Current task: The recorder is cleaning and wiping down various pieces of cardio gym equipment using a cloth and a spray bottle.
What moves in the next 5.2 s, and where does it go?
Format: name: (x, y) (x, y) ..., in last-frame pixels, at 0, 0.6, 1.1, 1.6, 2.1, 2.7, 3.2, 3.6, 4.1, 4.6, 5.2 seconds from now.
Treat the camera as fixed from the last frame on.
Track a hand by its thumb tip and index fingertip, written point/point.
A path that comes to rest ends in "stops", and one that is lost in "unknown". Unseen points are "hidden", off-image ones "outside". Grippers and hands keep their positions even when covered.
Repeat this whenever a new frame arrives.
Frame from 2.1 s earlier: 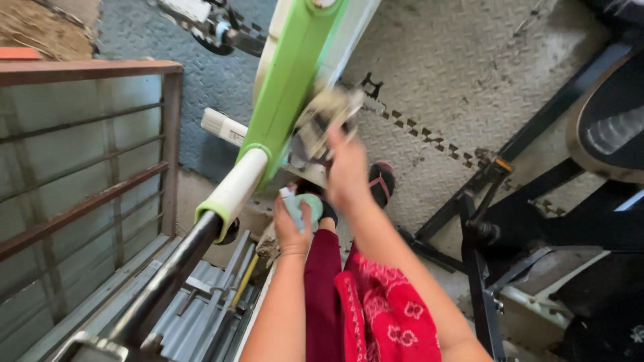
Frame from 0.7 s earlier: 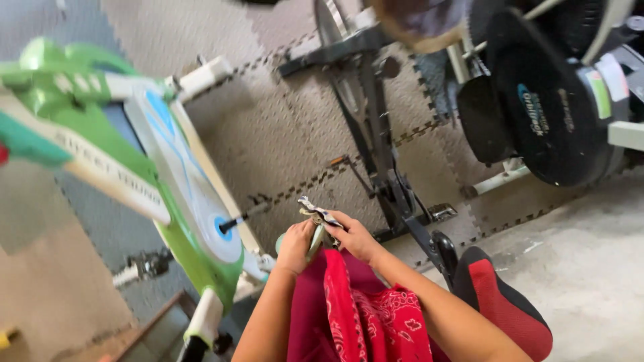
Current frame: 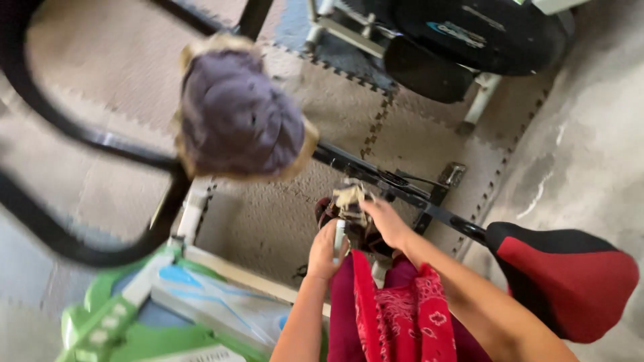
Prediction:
striped beige and black cloth: (351, 202) (343, 158) (311, 148) (343, 159) (385, 177) (343, 151) (339, 150) (353, 154) (294, 113) (362, 156) (374, 167)
pale green spray bottle: (339, 241) (309, 183) (315, 164) (321, 160) (322, 157) (323, 157) (321, 159) (323, 155) (323, 157) (324, 157) (325, 163)
left hand: (344, 240)/(339, 220) (304, 184)/(295, 169) (316, 163)/(319, 145) (322, 157)/(324, 146) (324, 155)/(325, 145) (322, 156)/(325, 147) (321, 157)/(323, 148) (324, 154)/(325, 146) (326, 156)/(326, 147) (328, 156)/(328, 145) (324, 162)/(327, 149)
right hand: (363, 203)/(353, 204) (348, 163)/(345, 164) (324, 158)/(321, 166) (332, 165)/(332, 171) (388, 170)/(386, 175) (348, 160)/(344, 150) (330, 153)/(327, 149) (363, 167)/(352, 158) (300, 127)/(286, 119) (381, 168)/(367, 164) (369, 174)/(368, 174)

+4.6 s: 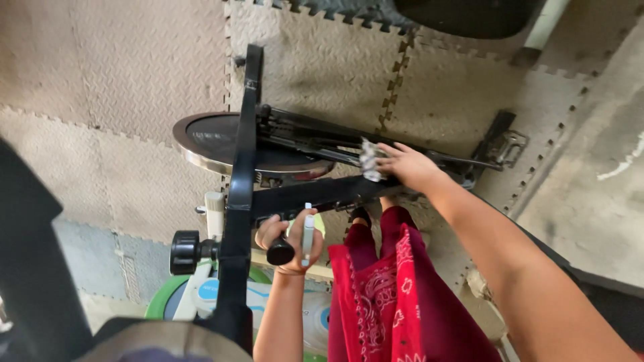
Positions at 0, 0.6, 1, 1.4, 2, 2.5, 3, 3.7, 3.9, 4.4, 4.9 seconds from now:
striped beige and black cloth: (371, 160) (387, 178) (410, 202) (300, 201) (403, 191) (368, 253) (392, 224) (430, 200) (416, 195) (423, 216) (401, 298)
pale green spray bottle: (310, 232) (313, 240) (306, 262) (282, 290) (295, 292) (345, 292) (369, 268) (356, 236) (357, 237) (360, 239) (372, 295)
left hand: (315, 227)/(311, 216) (311, 236)/(312, 222) (309, 255)/(313, 239) (290, 277)/(302, 263) (305, 287)/(315, 269) (350, 290)/(352, 270) (371, 273)/(382, 252) (358, 242)/(363, 218) (360, 243)/(366, 217) (358, 248)/(367, 225) (377, 305)/(399, 288)
right hand: (397, 174)/(378, 170) (382, 188)/(381, 186) (406, 205)/(400, 205) (314, 193)/(309, 185) (408, 192)/(407, 185) (380, 273)/(375, 259) (406, 225)/(400, 218) (439, 197)/(439, 191) (404, 196)/(395, 193) (440, 218)/(432, 211) (416, 307)/(413, 289)

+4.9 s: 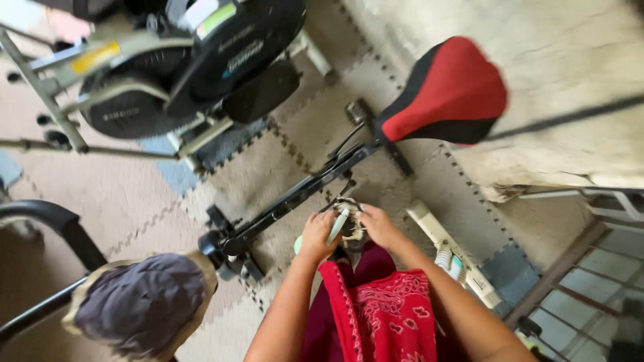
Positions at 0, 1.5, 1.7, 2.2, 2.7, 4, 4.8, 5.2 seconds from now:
striped beige and black cloth: (349, 218) hidden hidden (367, 127) (459, 182) (463, 78) (489, 60) (432, 152)
pale green spray bottle: (328, 231) (398, 145) (404, 139) (404, 141) (400, 153) (399, 157) (412, 153) (410, 187)
left hand: (340, 235)/(335, 212) (402, 150)/(407, 131) (408, 140)/(413, 124) (407, 145)/(415, 126) (400, 163)/(413, 139) (409, 165)/(412, 138) (416, 166)/(421, 138) (422, 191)/(418, 160)
right hand: (358, 213)/(351, 208) (401, 139)/(386, 133) (383, 139)/(369, 134) (398, 143)/(384, 135) (472, 190)/(465, 185) (458, 67)/(460, 60) (488, 69)/(486, 60) (440, 130)/(422, 133)

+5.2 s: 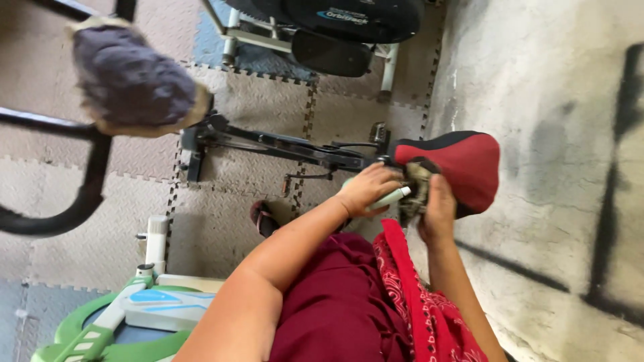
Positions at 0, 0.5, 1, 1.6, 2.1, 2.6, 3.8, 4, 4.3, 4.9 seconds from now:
striped beige and black cloth: (417, 188) (299, 174) (178, 148) (200, 139) (193, 136) (226, 165) (335, 163) (348, 162) (350, 147) (335, 124)
pale green spray bottle: (380, 199) (277, 195) (196, 208) (168, 207) (159, 198) (199, 199) (329, 176) (332, 173) (327, 165) (304, 141)
left hand: (384, 209)/(403, 186) (287, 203)/(293, 182) (209, 210)/(201, 190) (175, 212)/(164, 196) (168, 200)/(158, 179) (233, 197)/(229, 174) (331, 183)/(338, 164) (336, 181)/(341, 161) (327, 174)/(335, 157) (303, 153)/(314, 129)
right hand: (435, 178)/(423, 170) (298, 183)/(297, 162) (189, 167)/(166, 152) (201, 150)/(192, 139) (199, 156)/(193, 144) (230, 158)/(231, 153) (360, 161)/(368, 158) (358, 160)/(363, 159) (360, 148)/(361, 148) (343, 126)/(330, 125)

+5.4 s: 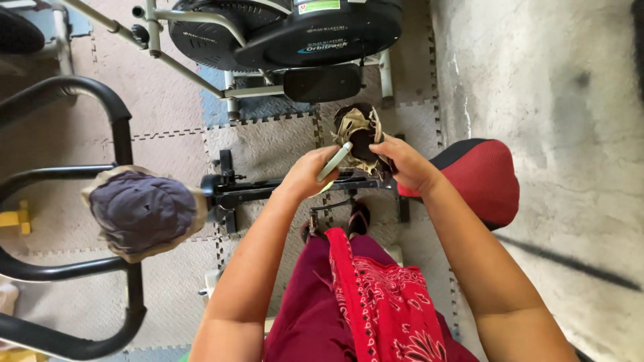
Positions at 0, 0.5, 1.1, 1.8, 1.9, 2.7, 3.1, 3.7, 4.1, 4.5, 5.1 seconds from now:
striped beige and black cloth: (362, 138) (391, 111) (442, 96) (449, 69) (449, 39) outside outside outside outside outside outside
pale green spray bottle: (333, 165) (354, 143) (386, 119) (388, 88) (384, 57) outside outside outside outside outside outside
left hand: (337, 175)/(338, 157) (362, 148)/(361, 130) (398, 126)/(399, 95) (401, 89)/(415, 63) (398, 61)/(413, 34) outside outside outside outside outside outside
right hand: (372, 146)/(355, 137) (407, 116)/(386, 110) (465, 98)/(436, 86) (460, 67)/(442, 62) (462, 38)/(448, 33) outside outside outside outside outside outside

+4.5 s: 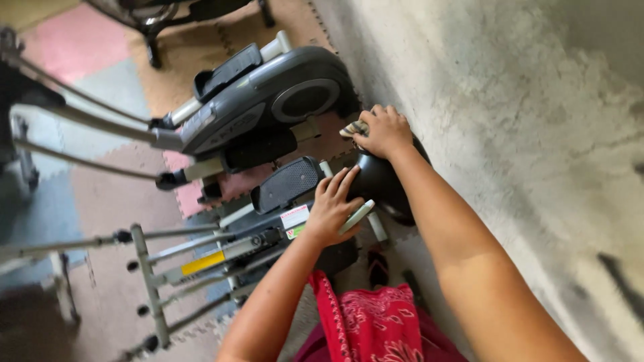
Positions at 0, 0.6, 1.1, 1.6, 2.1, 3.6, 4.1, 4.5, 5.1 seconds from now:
striped beige and black cloth: (356, 129) (375, 168) (367, 153) (401, 177) (411, 175) (394, 154) (315, 207) (291, 279) (300, 229)
pale green spray bottle: (356, 217) (361, 216) (359, 217) (353, 221) (353, 219) (351, 224) (315, 267) (305, 308) (256, 287)
left hand: (358, 225)/(363, 201) (364, 227)/(367, 201) (363, 224)/(365, 199) (358, 231)/(362, 204) (358, 229)/(361, 203) (358, 232)/(359, 205) (323, 262)/(317, 245) (317, 302)/(311, 290) (262, 286)/(254, 270)
right hand: (356, 138)/(363, 121) (373, 188)/(368, 166) (357, 156)/(351, 146) (397, 195)/(400, 165) (397, 195)/(423, 167) (391, 170)/(388, 140) (318, 208)/(309, 202) (296, 270)/(288, 274) (305, 225)/(303, 232)

